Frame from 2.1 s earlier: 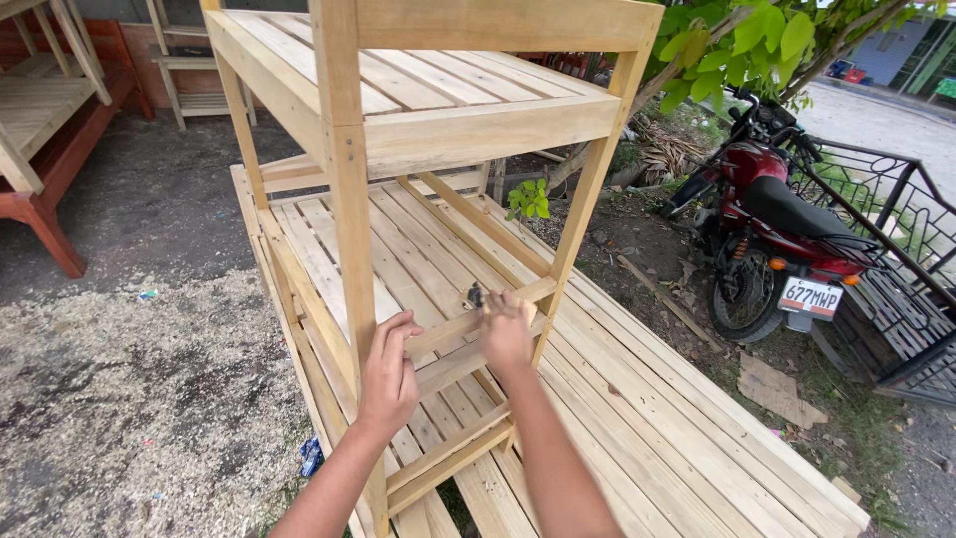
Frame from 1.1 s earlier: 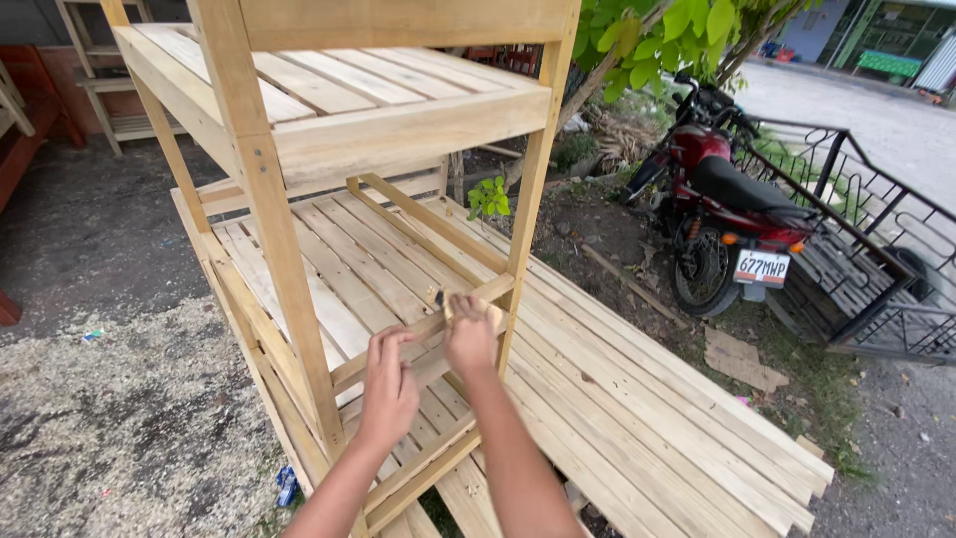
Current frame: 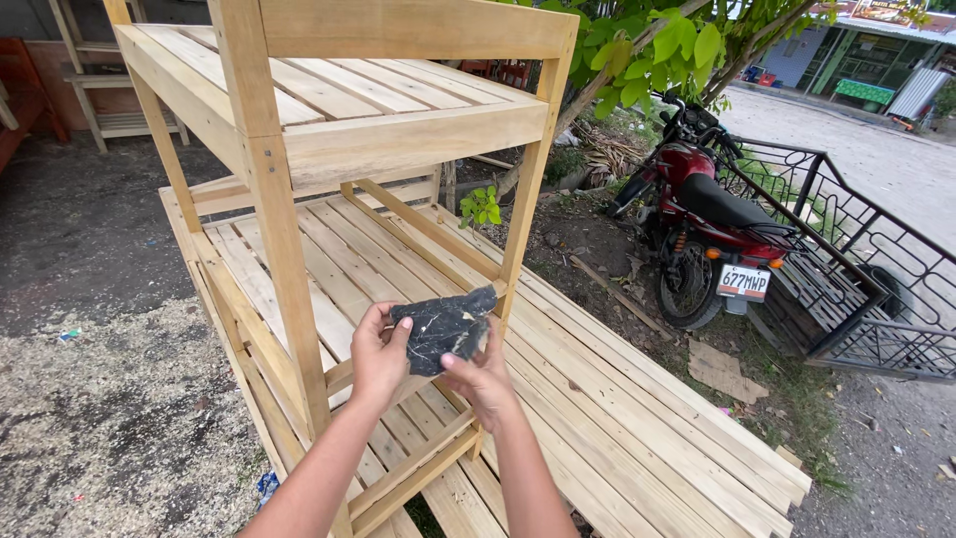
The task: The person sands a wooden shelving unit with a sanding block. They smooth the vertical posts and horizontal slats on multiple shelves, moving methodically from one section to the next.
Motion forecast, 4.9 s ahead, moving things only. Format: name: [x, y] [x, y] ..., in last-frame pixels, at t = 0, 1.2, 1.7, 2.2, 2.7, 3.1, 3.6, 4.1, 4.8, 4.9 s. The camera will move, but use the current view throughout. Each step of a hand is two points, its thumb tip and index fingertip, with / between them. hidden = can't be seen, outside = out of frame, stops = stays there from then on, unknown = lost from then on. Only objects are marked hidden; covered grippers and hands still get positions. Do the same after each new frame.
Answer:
black sandpaper sheet with tan backing: [442, 330] [460, 311] [416, 336] [411, 320] [475, 316] [449, 324] [410, 332] [415, 344] [417, 338] [394, 350]
left hand: [409, 320]/[405, 310] [369, 354]/[358, 330] [374, 361]/[370, 356] [379, 350]/[374, 342] [382, 350]/[375, 343] [382, 352]/[372, 343] [389, 358]/[365, 354] [372, 363]/[366, 358] [369, 360]/[364, 357] [381, 369]/[362, 361]
right hand: [448, 357]/[476, 324] [450, 343]/[453, 310] [432, 366]/[426, 333] [429, 350]/[432, 341] [468, 332]/[474, 326] [443, 331]/[440, 308] [429, 359]/[415, 325] [425, 360]/[418, 328] [430, 366]/[420, 334] [415, 384]/[403, 353]

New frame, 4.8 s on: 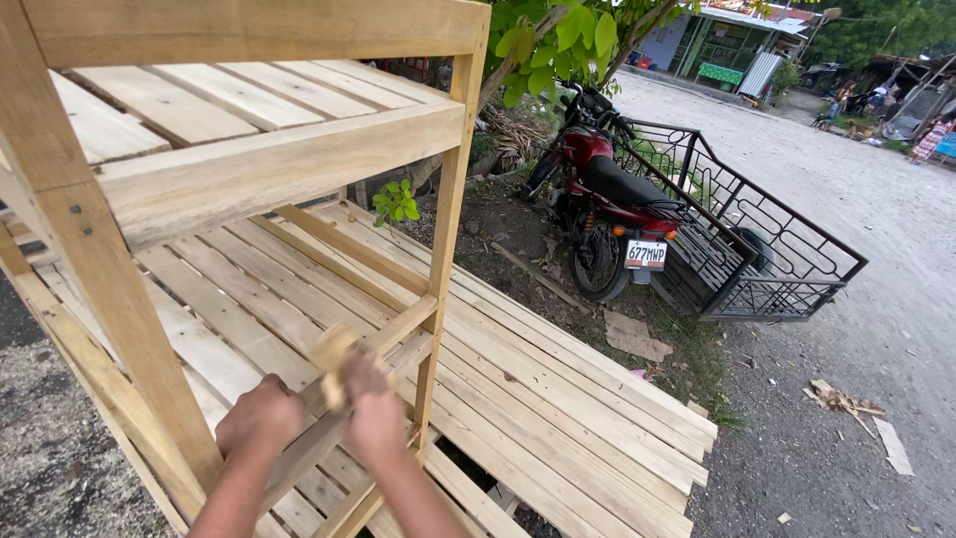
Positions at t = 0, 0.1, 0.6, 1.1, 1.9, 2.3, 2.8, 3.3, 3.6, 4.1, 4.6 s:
black sandpaper sheet with tan backing: [339, 363] [314, 381] [320, 377] [302, 394] [372, 323] [369, 321] [343, 331] [246, 291] [273, 377] [265, 375] [270, 354]
left hand: [285, 394]/[278, 391] [301, 402]/[276, 395] [297, 401]/[277, 396] [295, 410]/[276, 406] [277, 401]/[271, 397] [277, 398]/[269, 393] [275, 428]/[280, 404] [154, 339]/[173, 317] [171, 338]/[155, 312] [174, 328]/[151, 304] [188, 339]/[184, 307]
right hand: [358, 391]/[342, 358] [344, 414]/[325, 383] [343, 402]/[327, 387] [344, 417]/[314, 391] [369, 354]/[368, 323] [384, 350]/[374, 316] [357, 358]/[353, 324] [252, 293]/[230, 303] [249, 380]/[257, 394] [248, 386]/[244, 371] [255, 358]/[258, 353]

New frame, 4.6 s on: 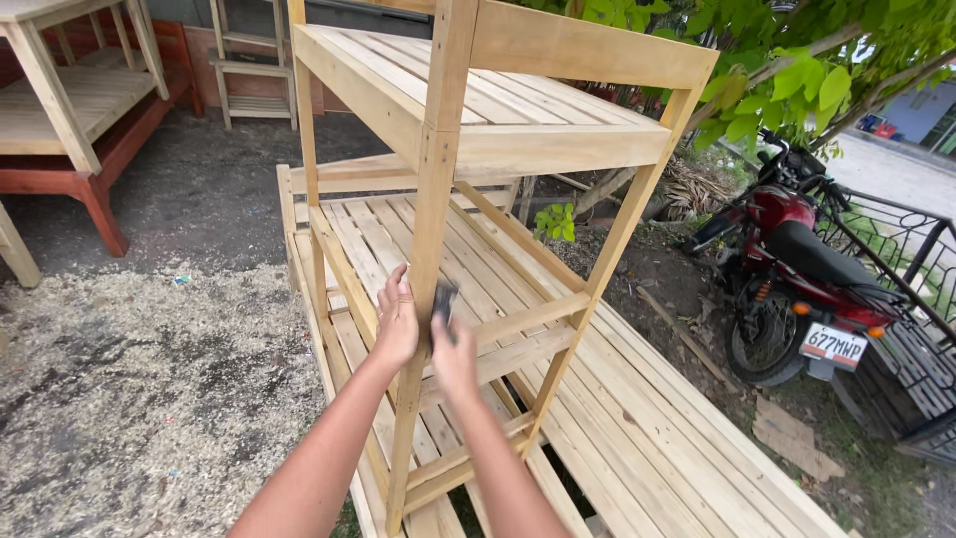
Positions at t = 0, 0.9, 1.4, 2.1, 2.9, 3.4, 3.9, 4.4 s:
black sandpaper sheet with tan backing: [444, 308] [425, 329] [401, 328] [429, 292] [426, 247] [415, 349] [428, 272] [428, 326]
left hand: [401, 275]/[400, 255] [372, 278]/[409, 291] [390, 322]/[393, 307] [416, 300]/[409, 250] [419, 202]/[413, 199] [410, 330]/[398, 318] [416, 253]/[411, 249] [416, 303]/[414, 295]
right hand: [434, 306]/[434, 306] [435, 327]/[431, 316] [427, 316]/[427, 306] [425, 337]/[435, 331] [414, 336]/[420, 341] [414, 338]/[424, 338] [427, 336]/[427, 331] [477, 334]/[474, 334]

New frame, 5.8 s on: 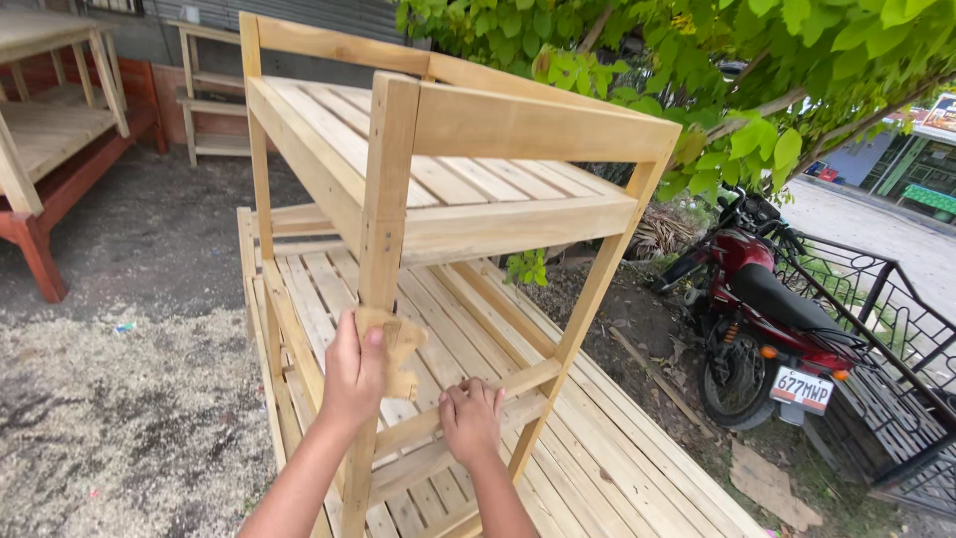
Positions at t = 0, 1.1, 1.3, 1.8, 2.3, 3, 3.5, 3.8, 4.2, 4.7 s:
black sandpaper sheet with tan backing: [390, 350] [394, 418] [409, 328] [392, 421] [400, 325] [406, 314] [390, 416] [404, 367] [410, 321] [405, 324]
left hand: [377, 334]/[372, 320] [390, 388]/[383, 383] [398, 300]/[388, 293] [381, 396]/[372, 385] [380, 303]/[380, 295] [394, 274]/[387, 265] [383, 392]/[375, 378] [394, 335]/[381, 316] [395, 276]/[391, 272] [389, 285]/[389, 283]

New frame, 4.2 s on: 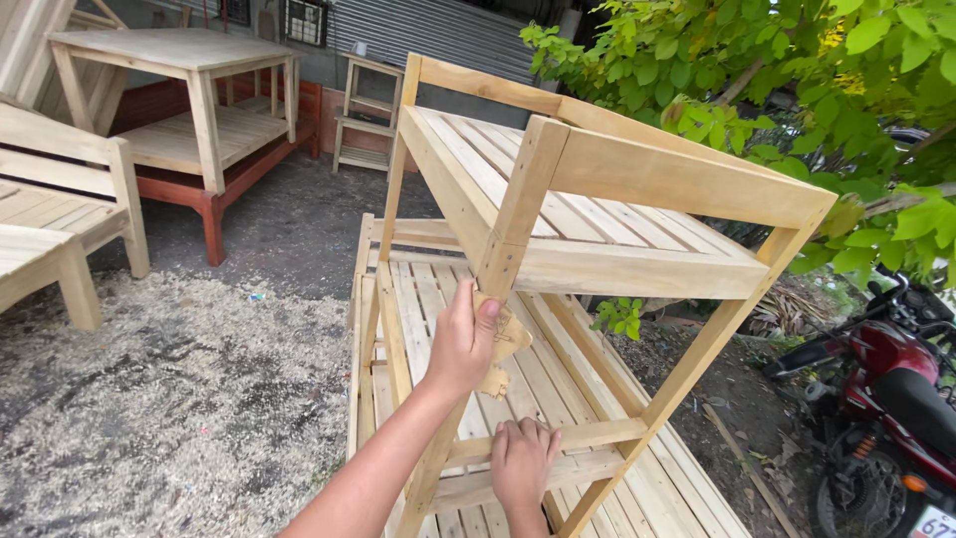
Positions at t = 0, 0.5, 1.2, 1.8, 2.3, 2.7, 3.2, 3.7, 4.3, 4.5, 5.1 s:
black sandpaper sheet with tan backing: [500, 344] [495, 345] [471, 416] [455, 446] [495, 340] [496, 347] [461, 446] [490, 347] [488, 355] [484, 380] [484, 351]
left hand: [495, 298]/[491, 293] [489, 305]/[487, 304] [465, 373]/[465, 366] [447, 407]/[446, 399] [483, 288]/[477, 283] [486, 291]/[479, 294] [451, 424]/[444, 415] [477, 326]/[475, 314] [474, 347]/[462, 341] [465, 363]/[456, 353] [455, 328]/[477, 360]

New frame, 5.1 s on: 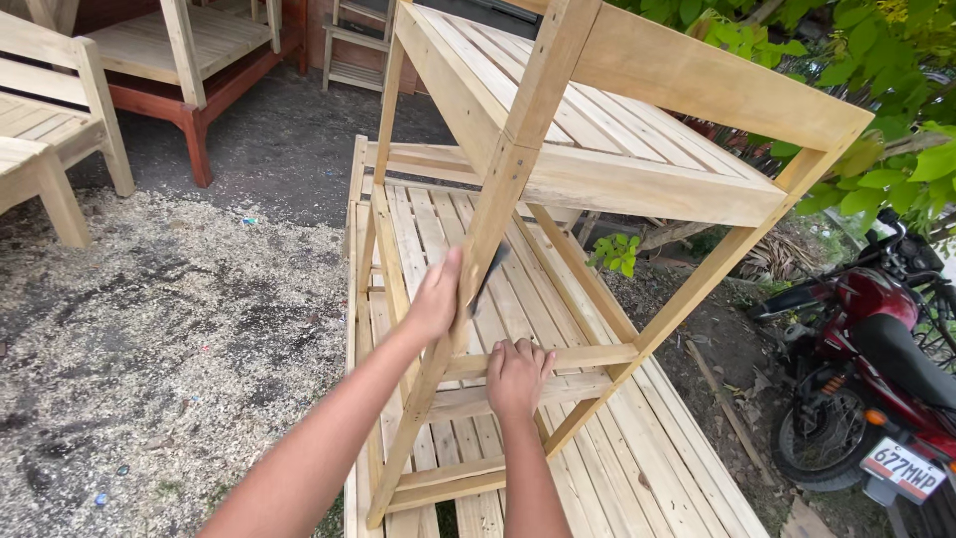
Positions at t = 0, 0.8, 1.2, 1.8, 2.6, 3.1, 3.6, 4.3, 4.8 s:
black sandpaper sheet with tan backing: [481, 279] [451, 340] [463, 315] [463, 327] [414, 315] [390, 315] [409, 294] [504, 383] [493, 411]
left hand: [452, 255]/[473, 288] [429, 278]/[453, 304] [439, 252]/[469, 282] [453, 268]/[466, 285] [399, 275]/[417, 281] [374, 275]/[391, 273] [397, 257]/[408, 253] [442, 270]/[456, 265] [466, 303]/[483, 297]
right hand: [499, 347]/[499, 349] [495, 338]/[495, 342] [489, 339]/[489, 342] [463, 346]/[462, 348] [424, 338]/[434, 321] [392, 307]/[391, 303] [412, 291]/[409, 285] [489, 369]/[518, 360] [468, 399]/[502, 392]

